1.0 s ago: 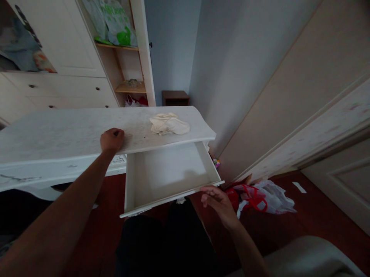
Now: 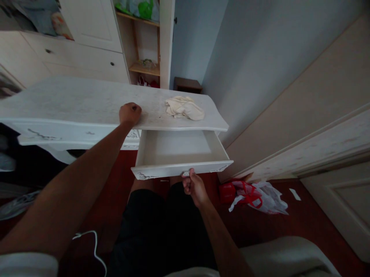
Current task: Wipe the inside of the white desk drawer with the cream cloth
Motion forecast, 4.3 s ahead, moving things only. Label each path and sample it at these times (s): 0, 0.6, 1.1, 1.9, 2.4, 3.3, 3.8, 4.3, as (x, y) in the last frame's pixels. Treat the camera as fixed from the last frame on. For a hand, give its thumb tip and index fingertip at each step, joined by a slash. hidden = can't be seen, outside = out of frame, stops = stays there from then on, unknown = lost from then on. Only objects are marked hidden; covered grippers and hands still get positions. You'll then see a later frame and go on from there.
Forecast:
white desk drawer: (182, 152) (178, 136) (176, 135) (185, 132) stops
cream cloth: (184, 109) (184, 109) (184, 109) (184, 109) (187, 114) (169, 143) (197, 140) (208, 137)
left hand: (138, 109)/(139, 109) (138, 109)/(140, 110) (137, 109)/(140, 111) (172, 97)/(157, 92) (183, 125)/(175, 109) (180, 141)/(165, 144) (203, 138)/(204, 138) (213, 144)/(212, 145)
right hand: (191, 169)/(182, 177) (182, 136)/(177, 147) (179, 131)/(177, 142) (215, 111)/(215, 117) (217, 114)/(214, 117) stops

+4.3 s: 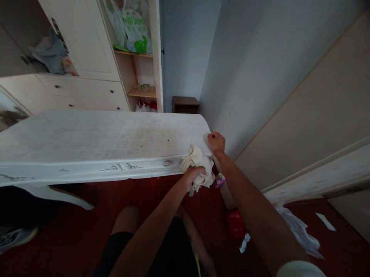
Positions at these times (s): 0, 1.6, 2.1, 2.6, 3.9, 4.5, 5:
cream cloth: (198, 166) hidden hidden (126, 173) hidden (171, 130) (171, 130)

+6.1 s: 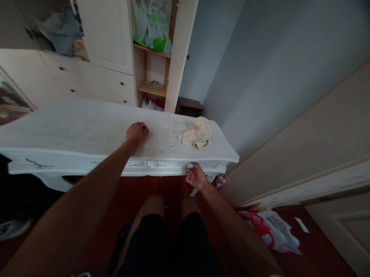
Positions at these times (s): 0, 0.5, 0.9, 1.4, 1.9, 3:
white desk drawer: (190, 165) (191, 173) (192, 181) (193, 193) (191, 196) (194, 197)
right hand: (190, 164)/(188, 167) (194, 179)/(192, 185) unknown

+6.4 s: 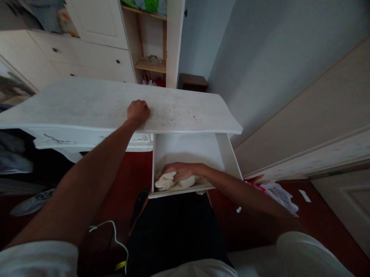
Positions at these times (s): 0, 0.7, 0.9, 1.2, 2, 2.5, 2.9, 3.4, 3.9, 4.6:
cream cloth: (175, 181) (224, 167) (217, 145) (221, 142) (227, 167) (232, 161) (224, 182) (155, 172) (160, 153) (164, 162)
right hand: (175, 180)/(162, 181) (217, 168)/(214, 170) (210, 146)/(205, 145) (204, 142)/(198, 138) (219, 160)/(216, 158) (239, 157)/(229, 145) (234, 183)/(227, 168) (148, 170)/(140, 161) (165, 150)/(158, 139) (161, 142)/(158, 135)

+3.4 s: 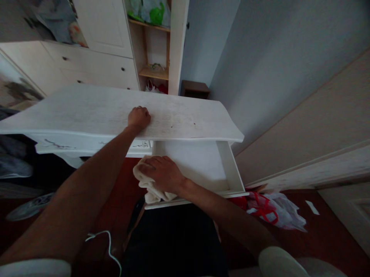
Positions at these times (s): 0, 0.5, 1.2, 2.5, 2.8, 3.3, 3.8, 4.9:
cream cloth: (153, 182) (159, 161) (163, 170) (212, 181) (215, 169) (192, 157) (183, 172) (196, 173)
right hand: (146, 179)/(138, 170) (164, 158)/(158, 146) (161, 149)/(158, 142) (209, 185)/(203, 190) (208, 162)/(205, 164) (170, 149)/(170, 144) (161, 182)/(159, 186) (210, 175)/(198, 168)

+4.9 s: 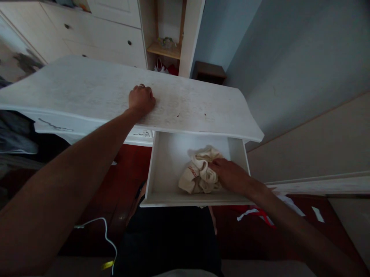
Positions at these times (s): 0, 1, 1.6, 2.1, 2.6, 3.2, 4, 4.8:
cream cloth: (201, 172) (206, 171) (208, 117) (204, 118) (203, 110) (210, 113) stops
right hand: (217, 175)/(204, 165) (205, 157)/(200, 153) (214, 115)/(207, 106) (198, 123)/(202, 106) (197, 114)/(203, 100) (231, 171)/(222, 168) (204, 203)/(196, 199) (205, 205)/(198, 203)

